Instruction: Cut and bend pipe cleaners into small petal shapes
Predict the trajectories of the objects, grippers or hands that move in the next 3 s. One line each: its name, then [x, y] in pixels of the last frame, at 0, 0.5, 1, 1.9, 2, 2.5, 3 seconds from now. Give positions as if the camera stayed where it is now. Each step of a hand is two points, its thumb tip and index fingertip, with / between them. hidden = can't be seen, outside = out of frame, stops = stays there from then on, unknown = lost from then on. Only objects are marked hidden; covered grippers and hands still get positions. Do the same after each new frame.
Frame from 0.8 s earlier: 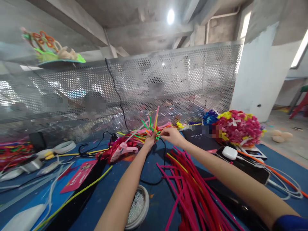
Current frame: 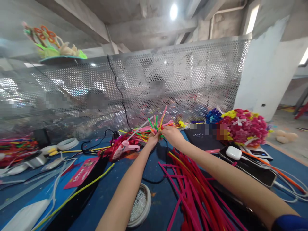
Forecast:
red pipe cleaner: hidden [181, 111] [209, 189] hidden hidden hidden hidden
few red pipe cleaners: hidden hidden hidden hidden hidden [175, 123] [192, 175]
right hand: [163, 133]/[162, 134] [207, 105]/[205, 104] outside [161, 136]/[162, 136] [163, 133]/[164, 136] [185, 113]/[184, 114] [211, 230]/outside

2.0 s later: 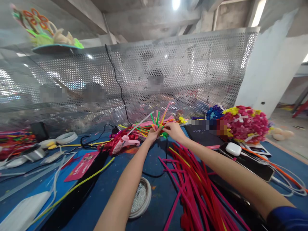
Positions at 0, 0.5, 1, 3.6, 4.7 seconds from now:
few red pipe cleaners: hidden [176, 118] [193, 170] hidden hidden
right hand: [163, 129]/[164, 132] [186, 108]/[185, 110] [212, 223]/[221, 230] [162, 128]/[161, 130] [163, 130]/[165, 133]

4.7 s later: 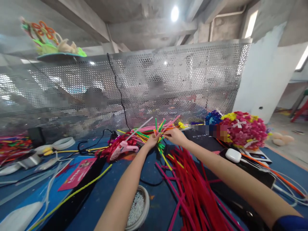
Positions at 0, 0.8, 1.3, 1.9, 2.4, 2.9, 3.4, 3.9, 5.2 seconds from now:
red and pink pipe cleaner pile: [193, 189] [193, 189] [193, 189] [193, 189] [193, 189] [193, 189] [193, 189] [200, 207] [216, 225]
green pipe cleaner: hidden [208, 194] [210, 204] [214, 221] [187, 164] [179, 213] outside outside [243, 140]
white tape roll: [136, 207] [136, 207] [135, 203] [130, 215] [132, 213] [128, 217] [130, 211] stops
left hand: [161, 134]/[162, 132] [165, 151]/[166, 145] [165, 132]/[164, 130] [150, 163]/[148, 158] outside/[138, 188] outside/[136, 194] outside/[133, 190] outside outside
right hand: [163, 136]/[165, 139] outside unknown

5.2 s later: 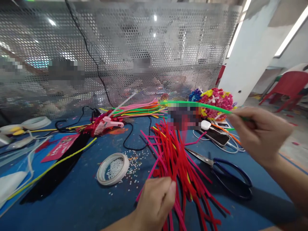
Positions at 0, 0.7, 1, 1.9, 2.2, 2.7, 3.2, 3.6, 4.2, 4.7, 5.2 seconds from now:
red and pink pipe cleaner pile: [176, 167] [173, 168] [182, 165] [190, 157] [184, 145] stops
green pipe cleaner: [202, 106] [147, 109] hidden hidden hidden hidden hidden hidden hidden hidden hidden
white tape roll: [113, 169] [113, 169] [113, 169] [113, 169] [117, 172] [117, 172] [106, 167] [104, 166] [100, 168] [101, 168] [97, 164]
left hand: [175, 186]/[167, 206] [162, 195]/[155, 167] [179, 184]/[170, 156] [109, 191]/[95, 166] [122, 183]/[110, 160] [121, 186]/[115, 160] [112, 175]/[102, 157] [110, 174]/[99, 156] [85, 187]/[84, 181] [109, 178]/[83, 161] [105, 170]/[89, 158]
right hand: [227, 118]/[227, 118] [155, 112]/[150, 101] [190, 137]/[186, 124] [143, 132]/[143, 134] [138, 136]/[134, 134] [132, 151]/[128, 153] [129, 159]/[118, 156] [128, 160]/[119, 160] [135, 145]/[134, 148] [131, 154]/[131, 157] [132, 157]/[131, 159]

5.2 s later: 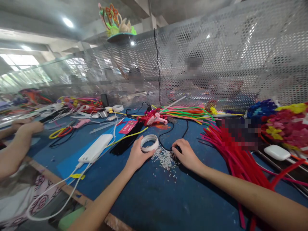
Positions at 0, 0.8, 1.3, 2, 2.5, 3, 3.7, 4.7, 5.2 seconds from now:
white tape roll: [149, 143] [153, 130] [156, 129] stops
small white beads: [166, 160] [166, 160] [166, 160] [165, 162] [169, 163] [170, 163] [174, 169] [160, 134] [173, 168]
left hand: [153, 150]/[144, 136] [153, 133]/[147, 124] [155, 143]/[157, 140] [159, 144]/[164, 148] [166, 151]/[166, 145] [169, 151]/[164, 142] [172, 155]/[167, 147] [155, 122]/[157, 120] [143, 113]/[147, 113]
right hand: [174, 149]/[173, 150] [176, 145]/[173, 148] [174, 148]/[173, 151] [168, 149]/[165, 155] [171, 149]/[165, 152] [176, 143]/[172, 142] [171, 148]/[166, 151] [163, 123]/[161, 125] [152, 109]/[151, 116]

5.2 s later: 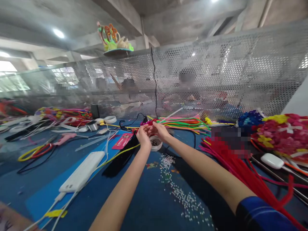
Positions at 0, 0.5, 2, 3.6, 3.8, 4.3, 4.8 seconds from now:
left hand: [143, 126]/[147, 126] [149, 129]/[147, 127] [171, 157]/[169, 160] [168, 144]/[166, 145] [168, 149]/[171, 150] [175, 159]/[175, 151] [170, 151]/[172, 145]
right hand: [152, 122]/[151, 130] [154, 131]/[154, 138] [188, 160]/[183, 154] [209, 155]/[201, 146] [200, 194]/[185, 167] [188, 220]/[179, 186] [174, 147]/[169, 149]

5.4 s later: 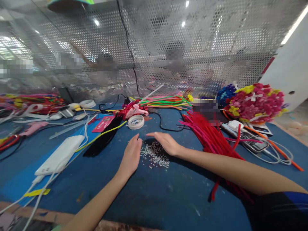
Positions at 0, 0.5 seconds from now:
left hand: [140, 140]/[140, 135] [149, 133]/[150, 129]
right hand: [155, 135]/[146, 139] [155, 126]/[150, 127]

